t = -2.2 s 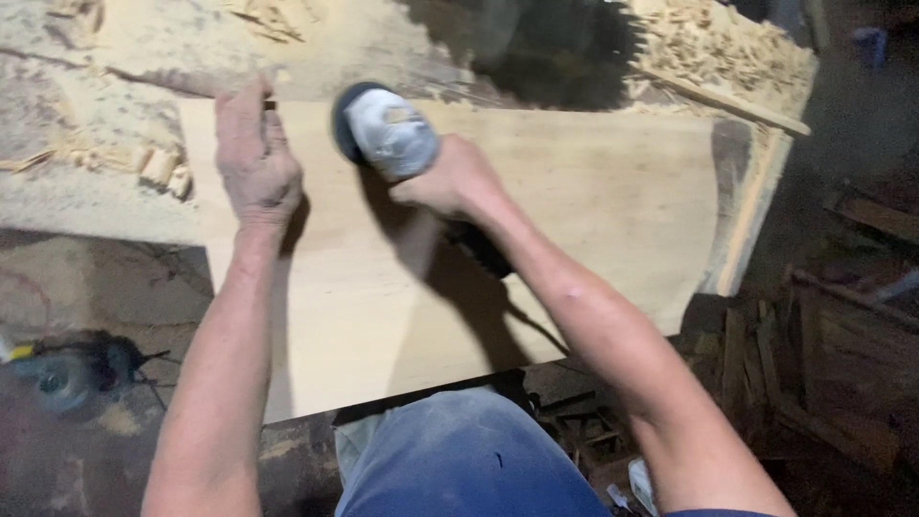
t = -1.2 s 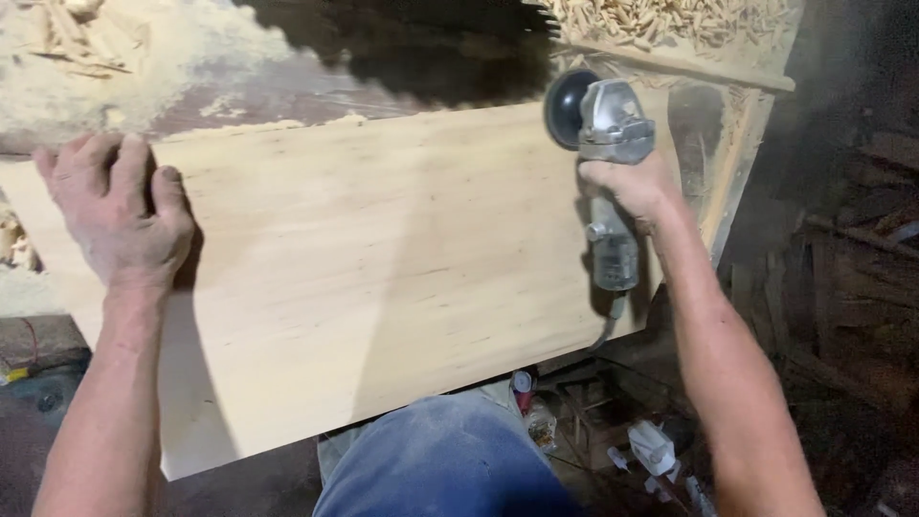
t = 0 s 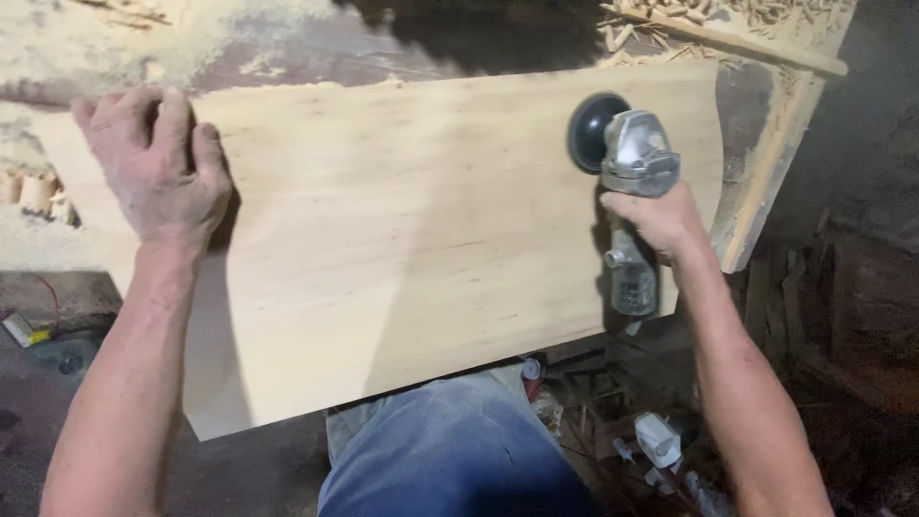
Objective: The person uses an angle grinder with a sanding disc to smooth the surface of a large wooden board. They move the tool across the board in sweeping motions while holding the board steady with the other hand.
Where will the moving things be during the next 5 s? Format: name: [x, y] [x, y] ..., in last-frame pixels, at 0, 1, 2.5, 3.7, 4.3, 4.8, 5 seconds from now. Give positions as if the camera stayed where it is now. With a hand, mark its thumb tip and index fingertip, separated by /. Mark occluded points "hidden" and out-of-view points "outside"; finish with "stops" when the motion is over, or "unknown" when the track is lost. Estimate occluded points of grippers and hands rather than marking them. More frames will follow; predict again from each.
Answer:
angle grinder with sanding disc: [635, 180] [511, 197] [648, 188] [558, 221] [730, 190] [732, 192] [650, 204]
left hand: [204, 123]/[183, 107] [218, 110]/[197, 98] [194, 125]/[177, 100] [202, 115]/[185, 98] [180, 128]/[155, 92] [186, 128]/[172, 97] [188, 124]/[171, 99]
right hand: [609, 203]/[611, 191] [485, 230]/[493, 204] [618, 218]/[619, 203] [532, 261]/[538, 239] [699, 210]/[700, 197] [699, 213]/[703, 191] [622, 235]/[624, 220]

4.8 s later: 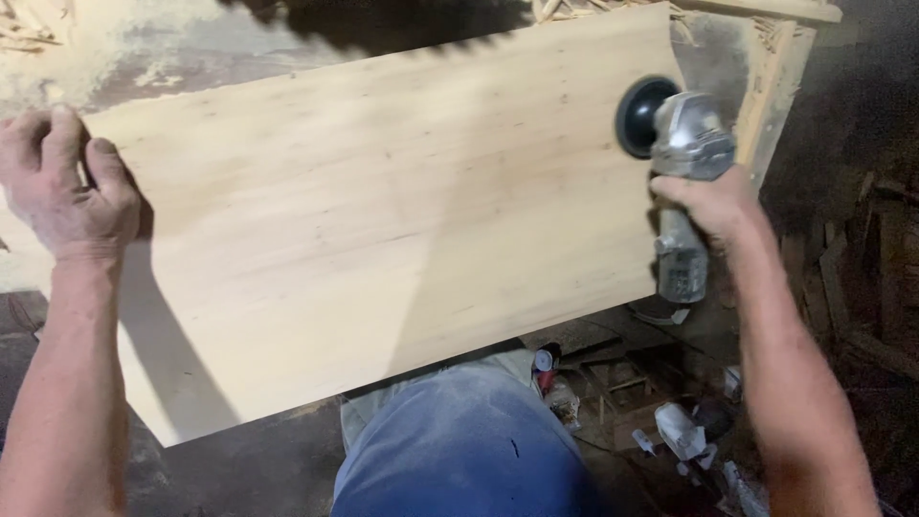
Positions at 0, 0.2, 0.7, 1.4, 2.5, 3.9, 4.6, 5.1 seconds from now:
angle grinder with sanding disc: [688, 164] [591, 184] [374, 237] [501, 224] [683, 200] [511, 256] [713, 211] [532, 256]
left hand: [97, 139]/[75, 110] [106, 135]/[84, 112] [119, 116]/[91, 101] [111, 122]/[88, 108] [93, 140]/[70, 110] [104, 121]/[83, 108] [86, 143]/[51, 110] [100, 123]/[72, 102]
right hand: [651, 190]/[659, 166] [562, 220]/[567, 203] [361, 285]/[378, 259] [476, 266]/[484, 241] [648, 226]/[657, 203] [487, 299]/[495, 275] [682, 225]/[687, 214] [505, 295]/[517, 271]

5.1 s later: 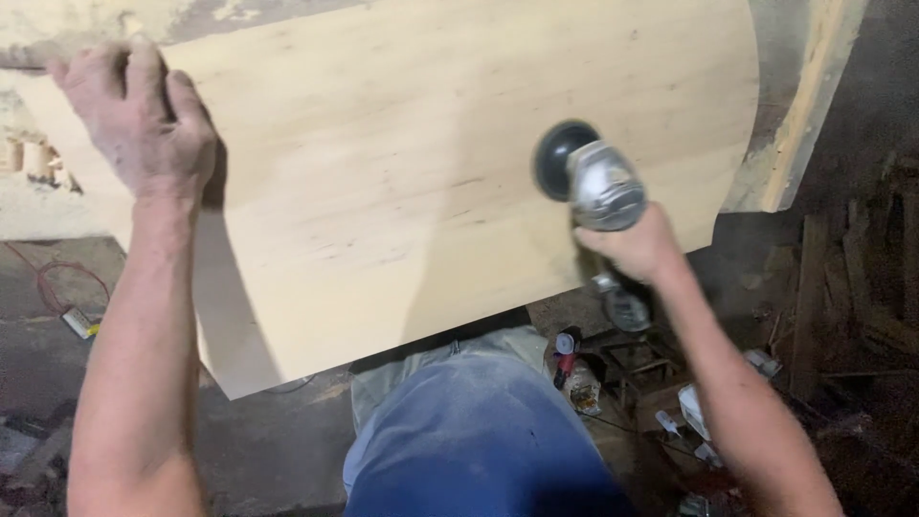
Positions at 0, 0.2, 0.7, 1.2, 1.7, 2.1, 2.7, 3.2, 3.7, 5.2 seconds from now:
angle grinder with sanding disc: [606, 203] [515, 224] [381, 264] [657, 209] [786, 186] [671, 213] [400, 280] [557, 247] [748, 208] [594, 237]
left hand: [182, 68]/[158, 44] [186, 65]/[161, 51] [187, 57]/[165, 42] [174, 73]/[156, 51] [164, 85]/[134, 52] [167, 73]/[149, 43] [181, 56]/[155, 31] [174, 63]/[153, 37] unknown
right hand: [579, 242]/[588, 220] [496, 273]/[512, 238] [391, 314]/[412, 272] [626, 244]/[627, 230] [753, 204]/[755, 196] [642, 248]/[653, 230] [399, 327]/[420, 301] [536, 293]/[547, 266] [713, 235]/[718, 217] [568, 278]/[582, 251]

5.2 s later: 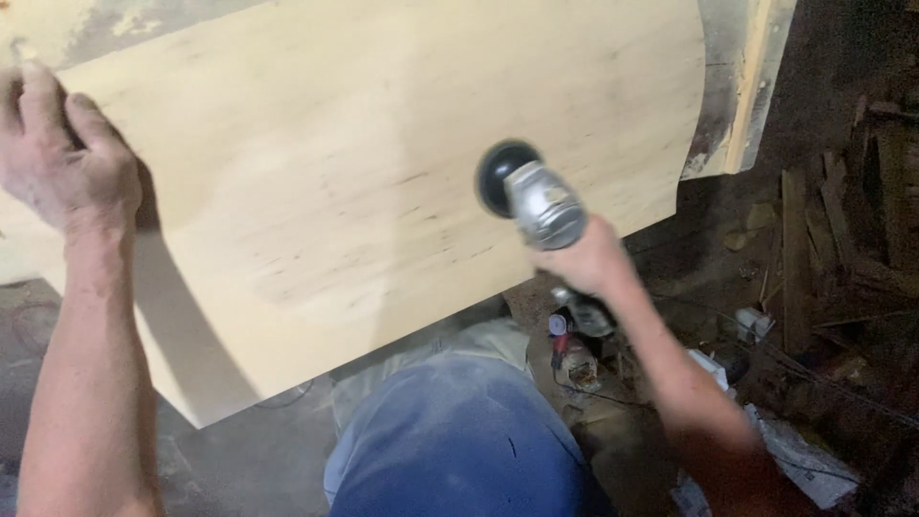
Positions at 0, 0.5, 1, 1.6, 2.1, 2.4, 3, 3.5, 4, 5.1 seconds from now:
angle grinder with sanding disc: [547, 218] [717, 162] [736, 66] outside [533, 59] [366, 195] [569, 115] [731, 107] [453, 247] [694, 72]
right hand: [525, 263]/[538, 234] [684, 185]/[699, 172] [703, 99]/[705, 91] outside [517, 117]/[521, 79] [368, 240]/[390, 205] [546, 156]/[546, 130] [692, 138]/[702, 112] [466, 297]/[471, 264] [675, 115]/[684, 103]

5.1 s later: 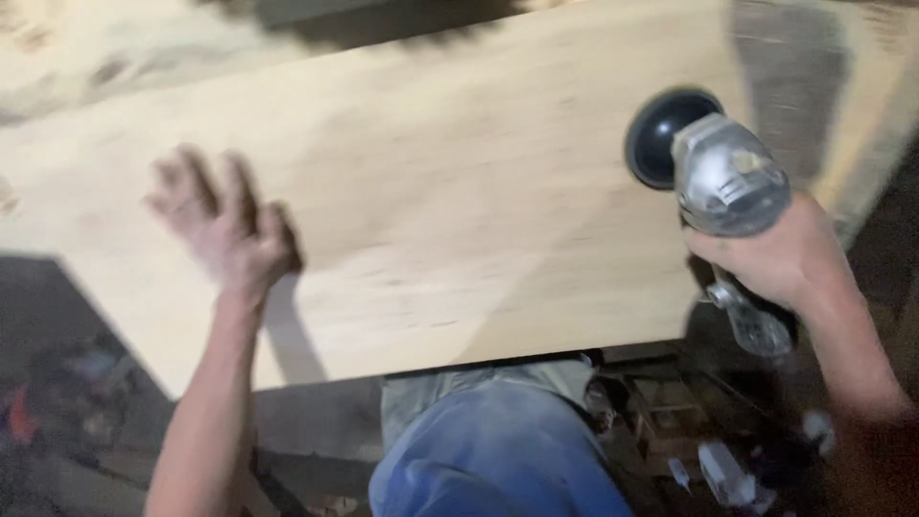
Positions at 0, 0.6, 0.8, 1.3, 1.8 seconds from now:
angle grinder with sanding disc: [727, 197] [411, 271] [309, 297] [326, 280] [646, 222]
left hand: [277, 200]/[230, 156] [195, 352]/[159, 330] [205, 353]/[176, 329] [208, 345]/[180, 327] [192, 352]/[182, 342]
right hand: [688, 241]/[710, 225] [383, 324]/[422, 284] [294, 354]/[333, 301] [305, 339]/[348, 289] [610, 236]/[630, 221]

